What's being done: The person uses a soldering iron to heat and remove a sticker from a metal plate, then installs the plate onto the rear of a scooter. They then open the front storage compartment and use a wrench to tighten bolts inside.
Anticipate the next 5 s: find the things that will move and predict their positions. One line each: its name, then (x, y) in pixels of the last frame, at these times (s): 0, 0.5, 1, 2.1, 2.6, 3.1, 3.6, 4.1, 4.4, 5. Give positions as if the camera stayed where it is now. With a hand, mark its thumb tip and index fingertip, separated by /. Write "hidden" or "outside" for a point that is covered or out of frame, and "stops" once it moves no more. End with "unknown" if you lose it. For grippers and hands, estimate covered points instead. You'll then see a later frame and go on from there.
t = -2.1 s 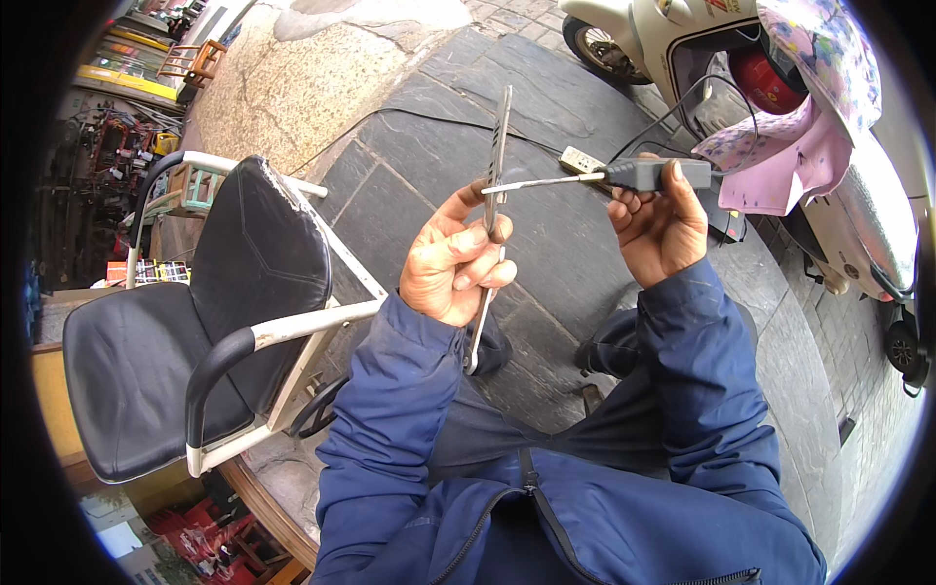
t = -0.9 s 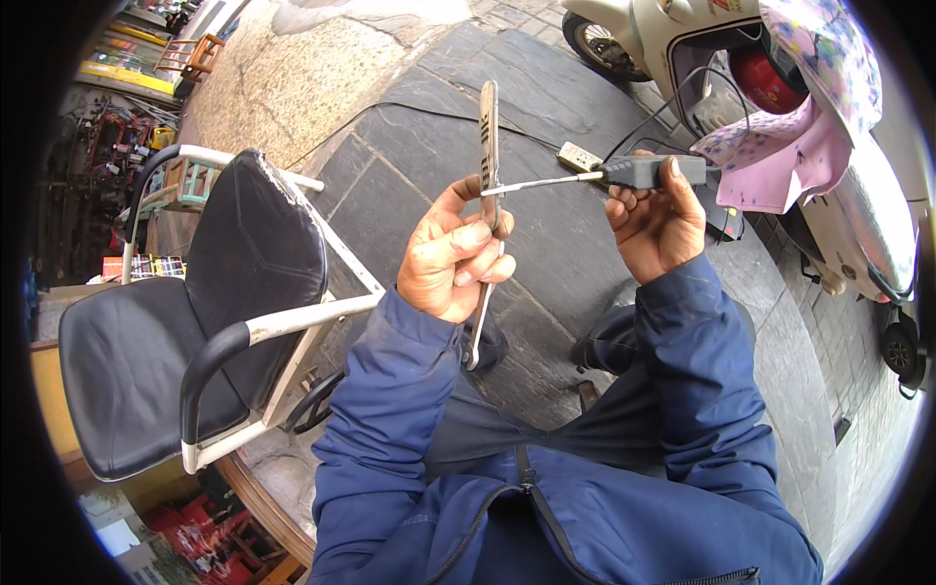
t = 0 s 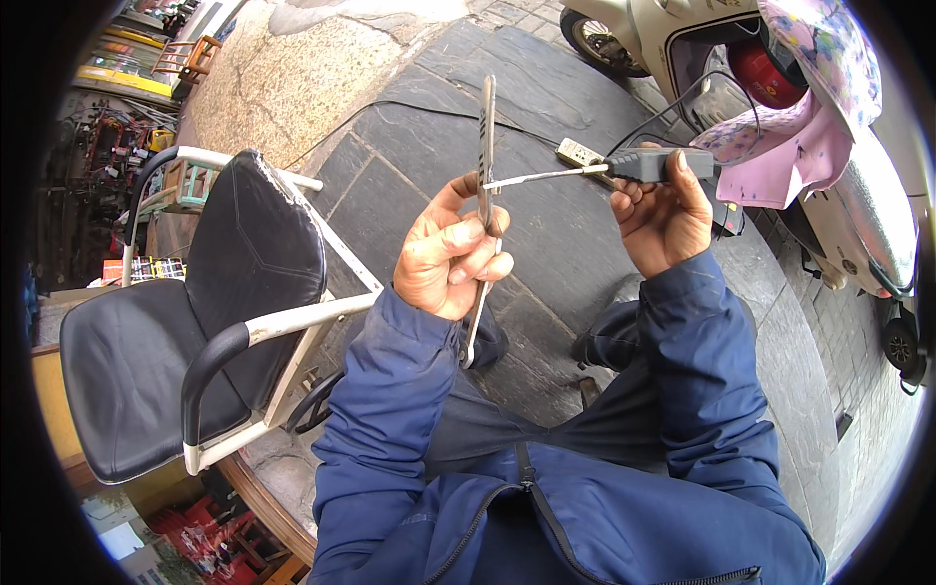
soldering iron with dark grey handle: (622, 165) (628, 166) (630, 165) (630, 163) (632, 161) (632, 161) (628, 165) (639, 158) stops
oval metal logo plate: (486, 149) (477, 149) (477, 148) (478, 148) (479, 148) (479, 148) (480, 149) (454, 151) (445, 159) (437, 163)
silver open-end wrench: (481, 292) (479, 292) (481, 291) (480, 292) (481, 292) (481, 292) (481, 291) (475, 278) stops
left hand: (467, 231)/(488, 176) (461, 225)/(481, 174) (462, 225)/(479, 173) (464, 225)/(480, 173) (464, 225)/(481, 173) (464, 225)/(481, 173) (466, 226)/(482, 172) (486, 212)/(455, 180) (488, 211)/(460, 184) (467, 199)/(459, 185)
right hand: (682, 158)/(648, 153) (693, 158)/(655, 144) (695, 160)/(656, 141) (695, 158)/(659, 143) (696, 158)/(660, 142) (694, 156)/(661, 144) (694, 158)/(657, 143) (702, 155)/(665, 141) (694, 154)/(660, 146) (693, 152)/(663, 144)

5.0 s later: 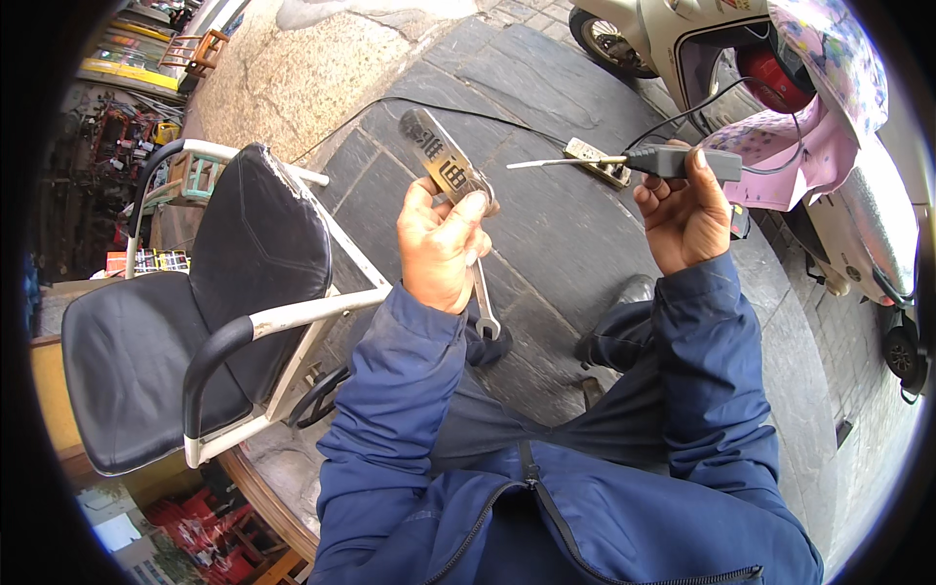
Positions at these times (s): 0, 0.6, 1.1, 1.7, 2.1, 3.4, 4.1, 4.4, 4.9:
soldering iron with dark grey handle: (642, 159) (623, 160) (600, 171) (621, 167) (608, 173) (618, 169) (645, 158) (625, 169) (623, 167)
oval metal logo plate: (446, 159) (557, 199) (570, 214) (513, 180) (519, 180) (526, 185) stops
silver open-end wrench: (477, 272) (519, 311) (529, 315) (497, 294) stops
left hand: (476, 196)/(468, 182) (528, 236)/(546, 189) (540, 241)/(561, 225) (479, 208)/(513, 196) (483, 211)/(516, 198) (489, 216)/(519, 203) (489, 215)/(516, 203) (490, 217)/(518, 204) (496, 221)/(523, 207)
right hand: (702, 155)/(672, 146) (691, 160)/(659, 149) (664, 163)/(631, 148) (685, 160)/(656, 152) (666, 163)/(644, 153) (673, 160)/(656, 153) (701, 154)/(677, 138) (682, 157)/(661, 147) (677, 155)/(660, 150)

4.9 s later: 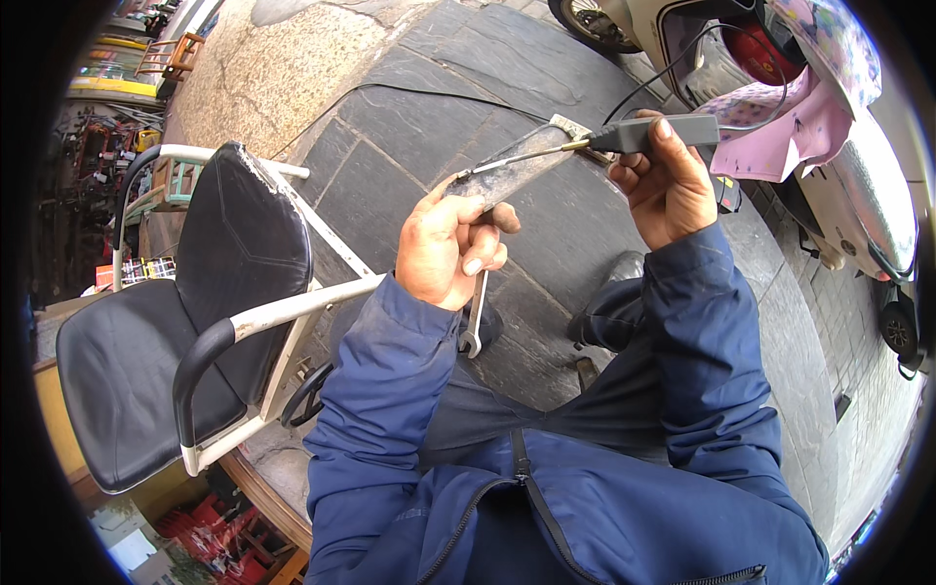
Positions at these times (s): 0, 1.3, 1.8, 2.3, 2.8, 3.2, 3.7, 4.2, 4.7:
soldering iron with dark grey handle: (605, 139) (603, 141) (610, 138) (607, 140) (605, 140) (609, 138) (611, 138) (609, 138) (625, 132)
right hand: (662, 124)/(644, 120) (667, 125)/(641, 118) (667, 124)/(651, 122) (664, 125)/(645, 121) (665, 125)/(641, 118) (667, 122)/(651, 123) (668, 124)/(646, 120) (666, 123)/(650, 125) (683, 119)/(667, 122)

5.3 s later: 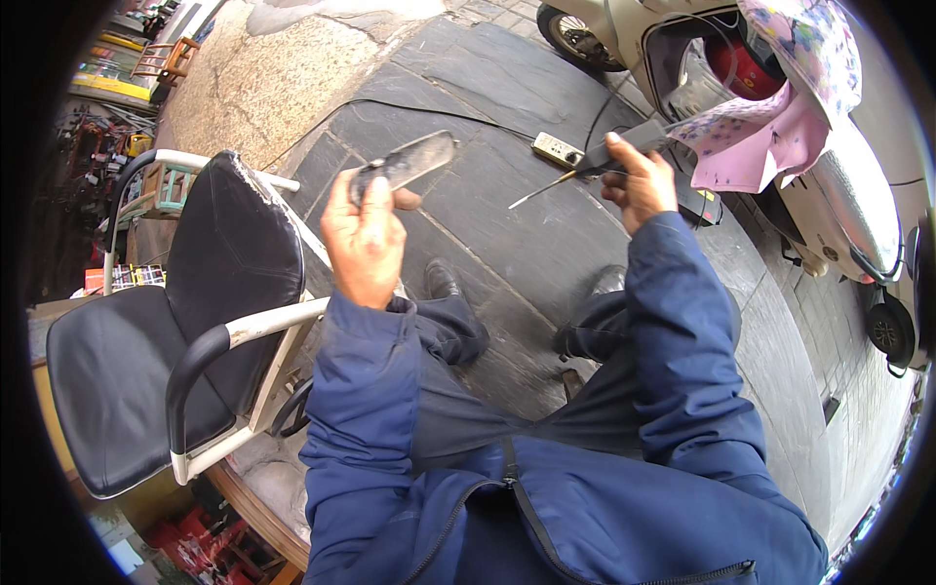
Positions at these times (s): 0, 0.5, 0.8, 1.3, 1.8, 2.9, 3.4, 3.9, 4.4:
soldering iron with dark grey handle: (594, 162) (533, 238) (541, 227) hidden hidden hidden hidden hidden hidden
oval metal logo plate: (405, 164) (409, 134) (438, 84) outside hidden hidden hidden hidden hidden
left hand: (378, 178)/(391, 177) (395, 152)/(394, 131) (429, 107)/(424, 88) outside unknown
right hand: (612, 140)/(617, 148) (545, 216)/(547, 226) (550, 210)/(553, 222) outside unknown

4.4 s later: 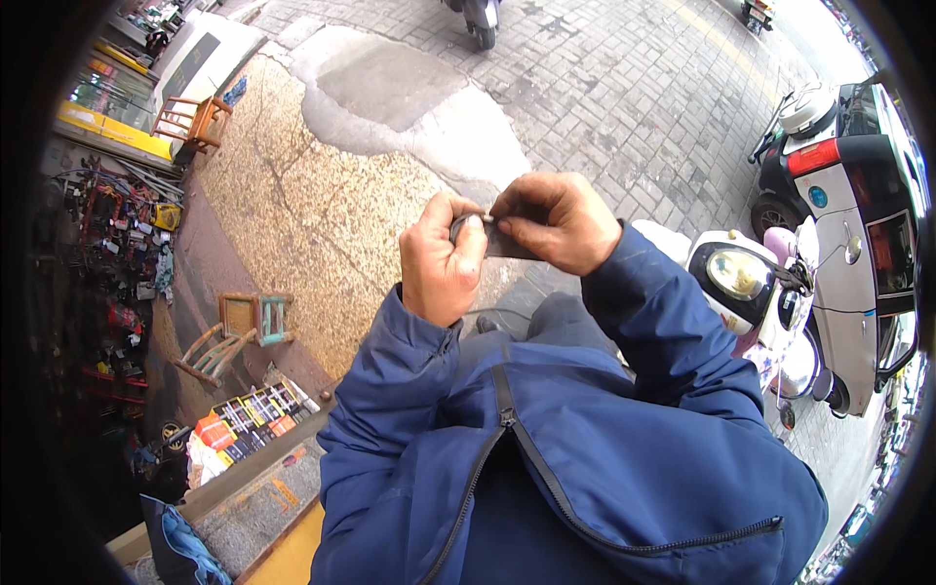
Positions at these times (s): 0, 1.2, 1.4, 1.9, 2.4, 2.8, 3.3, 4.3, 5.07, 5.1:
oval metal logo plate: (496, 238) (302, 61) (286, 52) (269, 22) outside outside outside outside outside outside
left hand: (471, 221)/(478, 217) (304, 64)/(304, 68) (288, 55)/(288, 58) (270, 27)/(269, 28) outside outside outside outside outside outside
right hand: (508, 231)/(500, 220) (307, 55)/(303, 51) (289, 48)/(287, 45) (271, 18)/(270, 16) outside outside outside outside outside outside

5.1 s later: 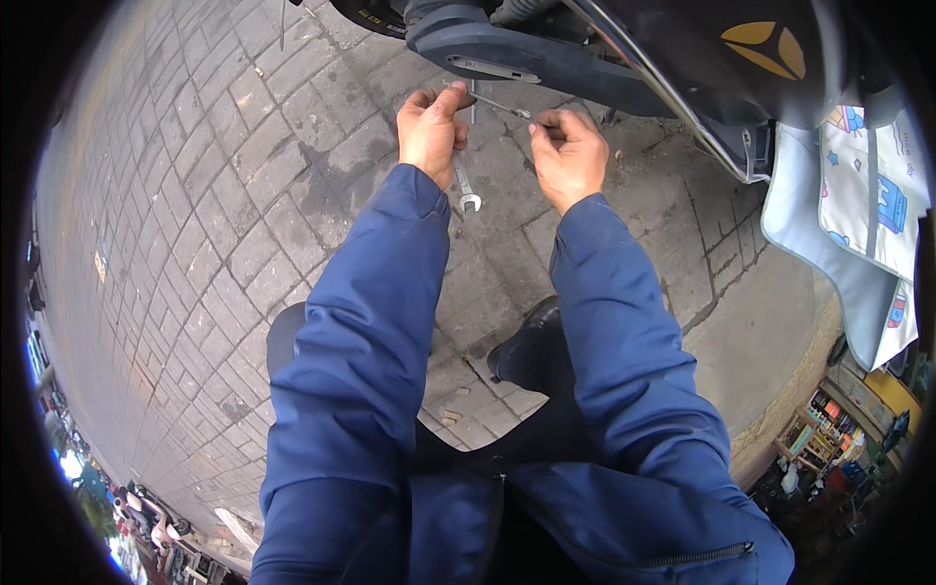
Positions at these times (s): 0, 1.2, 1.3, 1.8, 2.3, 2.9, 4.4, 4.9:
oval metal logo plate: (496, 104) (498, 68) stops
silver open-end wrench: (458, 165) (477, 126) (477, 126) (478, 125) (480, 125) (481, 124) (495, 131) (497, 130)
left hand: (460, 86)/(457, 92) (473, 54)/(464, 63) (475, 55)/(463, 64) (479, 58)/(467, 63) (486, 60)/(474, 63) (487, 60)/(477, 65) (506, 66)/(480, 65) (506, 67)/(493, 69)
right hand: (534, 130)/(540, 127) (531, 82)/(540, 76) (530, 81)/(540, 76) (527, 78)/(542, 82) (527, 78)/(541, 81) (527, 76)/(542, 80) (521, 75)/(539, 81) (518, 76)/(513, 82)

